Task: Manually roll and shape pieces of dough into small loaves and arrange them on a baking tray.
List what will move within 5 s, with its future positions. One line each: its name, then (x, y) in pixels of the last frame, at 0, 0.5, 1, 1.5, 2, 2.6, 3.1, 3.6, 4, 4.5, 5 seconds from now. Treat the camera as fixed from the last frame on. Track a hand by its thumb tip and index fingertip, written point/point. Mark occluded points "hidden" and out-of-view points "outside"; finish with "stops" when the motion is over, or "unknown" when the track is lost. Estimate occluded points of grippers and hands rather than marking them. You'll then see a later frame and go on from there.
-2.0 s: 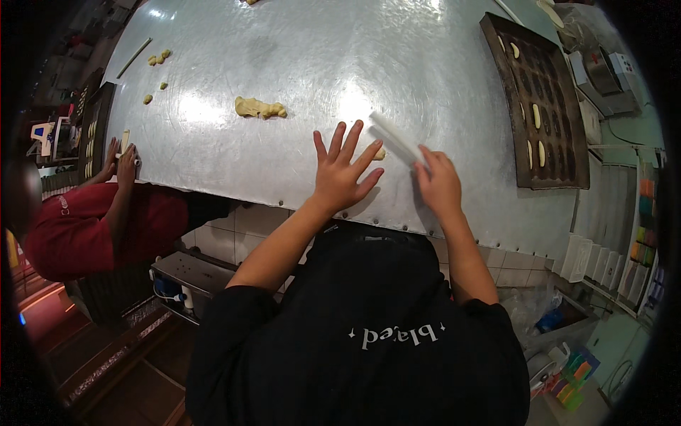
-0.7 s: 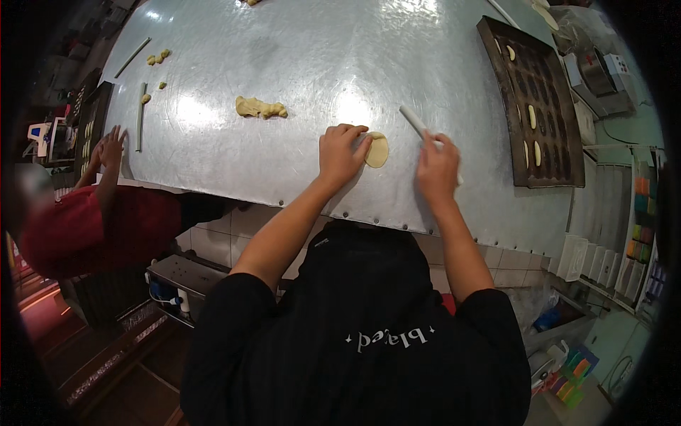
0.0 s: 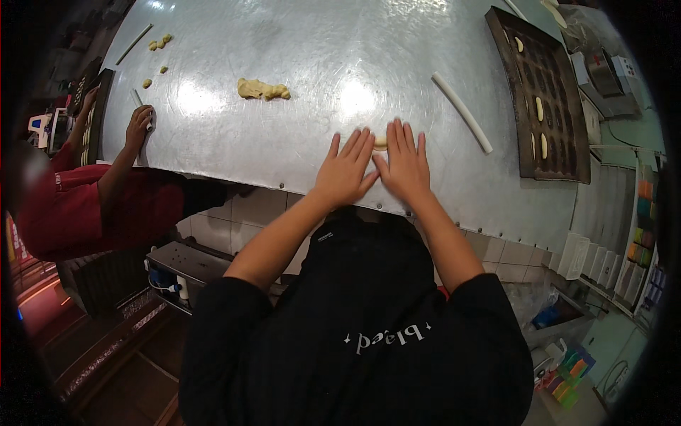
white rolling pin: (464, 111) (464, 111) (464, 111) (464, 111) (464, 111) (456, 114) (296, 89) (371, 112) (424, 121) (391, 145) (386, 138)
small dough piece: (380, 142) (376, 144) (373, 146) (530, 112) (539, 146) (557, 152) stops
large dough lump: (262, 91) (262, 91) (262, 91) (262, 91) (262, 91) (262, 91) (265, 90) (248, 86) (257, 87) stops
left hand: (374, 177)/(372, 138) (323, 163)/(314, 133) (325, 165)/(314, 134) (394, 153)/(383, 126) (407, 142)/(397, 117) (426, 152)/(431, 142) (277, 101)/(279, 89) (288, 101)/(287, 80) (397, 152)/(398, 121) (375, 160)/(382, 134) (383, 142)/(371, 108)
right hand: (379, 157)/(395, 127) (348, 173)/(366, 136) (353, 111)/(359, 106) (530, 137)/(537, 139) (538, 147)/(541, 146) (478, 148)/(478, 125) (317, 111)/(319, 97) (380, 129)/(381, 114) (416, 148)/(423, 133) (406, 160)/(406, 138) (388, 136)/(408, 105)

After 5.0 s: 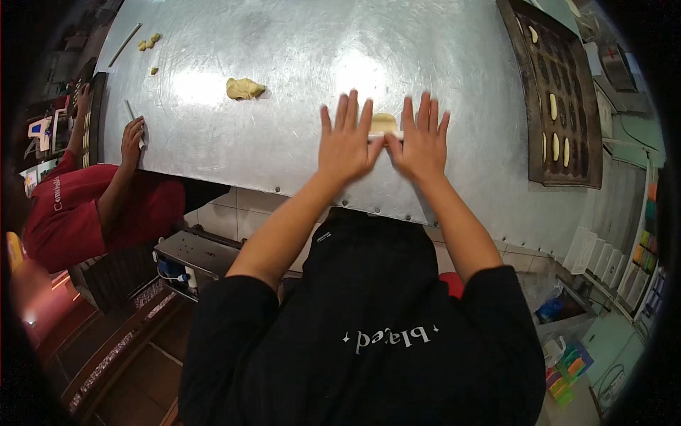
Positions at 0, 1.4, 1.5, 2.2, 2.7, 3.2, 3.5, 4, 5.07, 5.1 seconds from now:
white rolling pin: (385, 135) (525, 130) (525, 130) (525, 130) (525, 130) (525, 130) (525, 130) (488, 115) (386, 123) (387, 124)
small dough piece: (383, 125) hidden hidden (370, 157) (558, 110) (547, 104) (564, 112) stops
left hand: (382, 140)/(369, 103) (344, 167)/(344, 131) (326, 155)/(323, 122) (327, 157)/(329, 127) (303, 154)/(300, 127) (299, 152)/(292, 125) (317, 148)/(308, 121) (252, 97)/(252, 80) (265, 101)/(261, 82) (275, 106)/(271, 86)
right hand: (387, 133)/(409, 99) (357, 150)/(384, 115) (357, 176)/(380, 139) (381, 162)/(377, 151) (563, 121)/(570, 121) (547, 109)/(551, 105) (539, 120)/(541, 105) (482, 125)/(492, 109) (386, 134)/(396, 125) (386, 135)/(395, 125)

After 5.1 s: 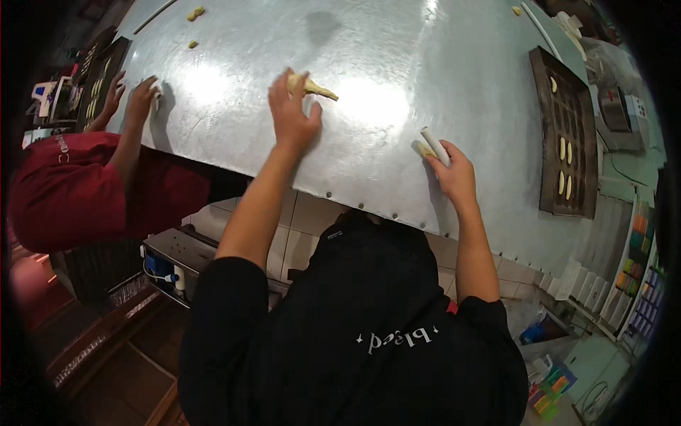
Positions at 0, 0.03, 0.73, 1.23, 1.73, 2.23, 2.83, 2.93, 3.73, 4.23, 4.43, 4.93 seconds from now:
white rolling pin: (437, 148) (438, 150) (478, 167) (419, 166) (415, 178) (473, 148) (478, 157) stops
small dough piece: (425, 152) (425, 154) (420, 156) (415, 157) (413, 161) (415, 168) (415, 165) (414, 178) (417, 184) (418, 188) (413, 191) (636, 179)
left hand: (321, 103)/(322, 83) (332, 111)/(334, 90) (423, 183)/(436, 151) (398, 163)/(401, 141) (404, 195)/(391, 155) (405, 160)/(407, 147) (414, 198)/(415, 151) (409, 210)/(410, 166) (371, 172)/(365, 142) (369, 170)/(363, 142) (371, 168)/(366, 142) (384, 168)/(365, 139)
right hand: (431, 158)/(438, 151) (430, 159)/(437, 151) (468, 178)/(469, 167) (431, 175)/(435, 152) (419, 203)/(433, 169) (464, 173)/(466, 156) (407, 172)/(421, 143) (404, 191)/(422, 158) (387, 167)/(414, 135) (417, 142)/(416, 127) (421, 197)/(419, 185) (627, 178)/(629, 180)

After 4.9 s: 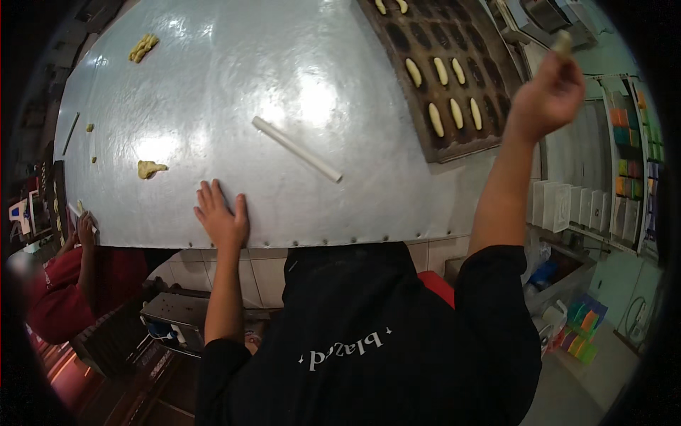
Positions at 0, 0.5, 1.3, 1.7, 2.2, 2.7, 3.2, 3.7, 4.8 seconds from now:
white rolling pin: (298, 149) (298, 149) (298, 149) (290, 149) (268, 169) (249, 189) (238, 204) (230, 215) (228, 217)
small dough piece: (562, 45) (471, 72) (480, 69) stops
small dough piece: hidden hidden hidden hidden hidden (255, 144) (258, 161) (250, 174) (231, 186)
large dough lump: (150, 168) (150, 168) (150, 168) (157, 163) (161, 190) (152, 169) (163, 188) stops
right hand: (541, 51)/(550, 52) (471, 76)/(479, 73) (425, 92)/(425, 71) (308, 165)/(300, 135) (177, 188)/(179, 176) (279, 131)/(278, 118) (278, 166)/(271, 147) (270, 171)/(265, 157) (254, 192)/(244, 171)

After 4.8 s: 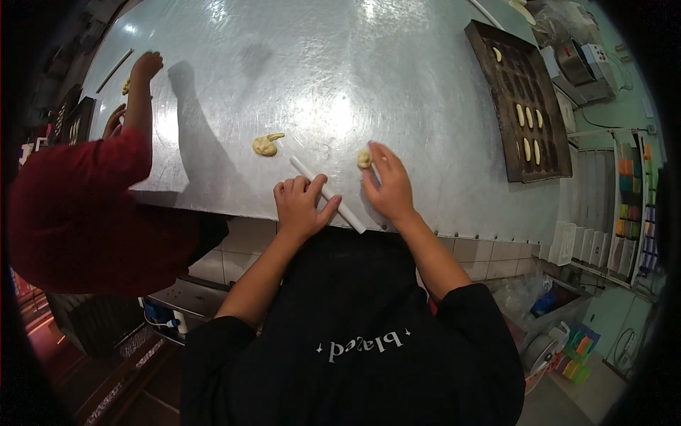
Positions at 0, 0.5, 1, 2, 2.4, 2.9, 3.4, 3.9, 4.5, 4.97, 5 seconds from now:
white rolling pin: (328, 195) (330, 127) (461, 1) outside outside (467, 9) (460, 80) (393, 179) (360, 156) (369, 172) (368, 177)
small dough ball: outside outside outside outside outside (432, 12) (432, 69) stops
left hand: (331, 197)/(324, 180) (334, 136)/(333, 122) (341, 123)/(332, 99) (347, 133)/(332, 109) (346, 131)/(332, 109) (347, 129)/(332, 106) (345, 126)/(334, 105) (359, 177)/(356, 154) (356, 135)/(345, 109) (365, 188)/(358, 152) (363, 201)/(360, 165)
right hand: (366, 175)/(365, 151) (384, 132)/(383, 111) (466, 17)/(469, 11) (466, 7)/(467, 8) (474, 2)/(474, 3) (485, 11)/(480, 6) (483, 78)/(473, 69) (421, 188)/(417, 175) (368, 149)/(384, 121) (376, 181)/(384, 154) (380, 188)/(386, 163)

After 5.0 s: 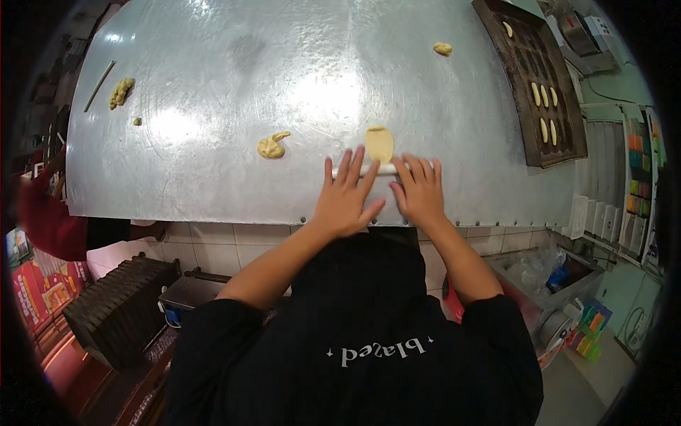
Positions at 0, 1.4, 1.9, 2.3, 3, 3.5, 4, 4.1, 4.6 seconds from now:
white rolling pin: (381, 169) (420, 110) (420, 110) (420, 110) (420, 110) (420, 110) (420, 110) (420, 110) (451, 123)
small dough piece: (379, 145) hidden (371, 153) (358, 162) (551, 123) (543, 124) (545, 127) (546, 128) hidden
left hand: (379, 196)/(371, 158) (340, 199)/(329, 158) (318, 200)/(297, 163) (344, 184)/(319, 148) (406, 150)/(391, 121) (405, 151)/(391, 123) (411, 150)/(401, 126) (412, 150)/(402, 126) (438, 168)/(433, 146)
right hand: (395, 179)/(398, 152) (346, 161)/(366, 123) (336, 116)/(334, 104) (369, 168)/(368, 158) (560, 135)/(563, 131) (544, 128)/(546, 124) (543, 130)/(547, 128) (548, 127)/(550, 126) (539, 120)/(534, 111)

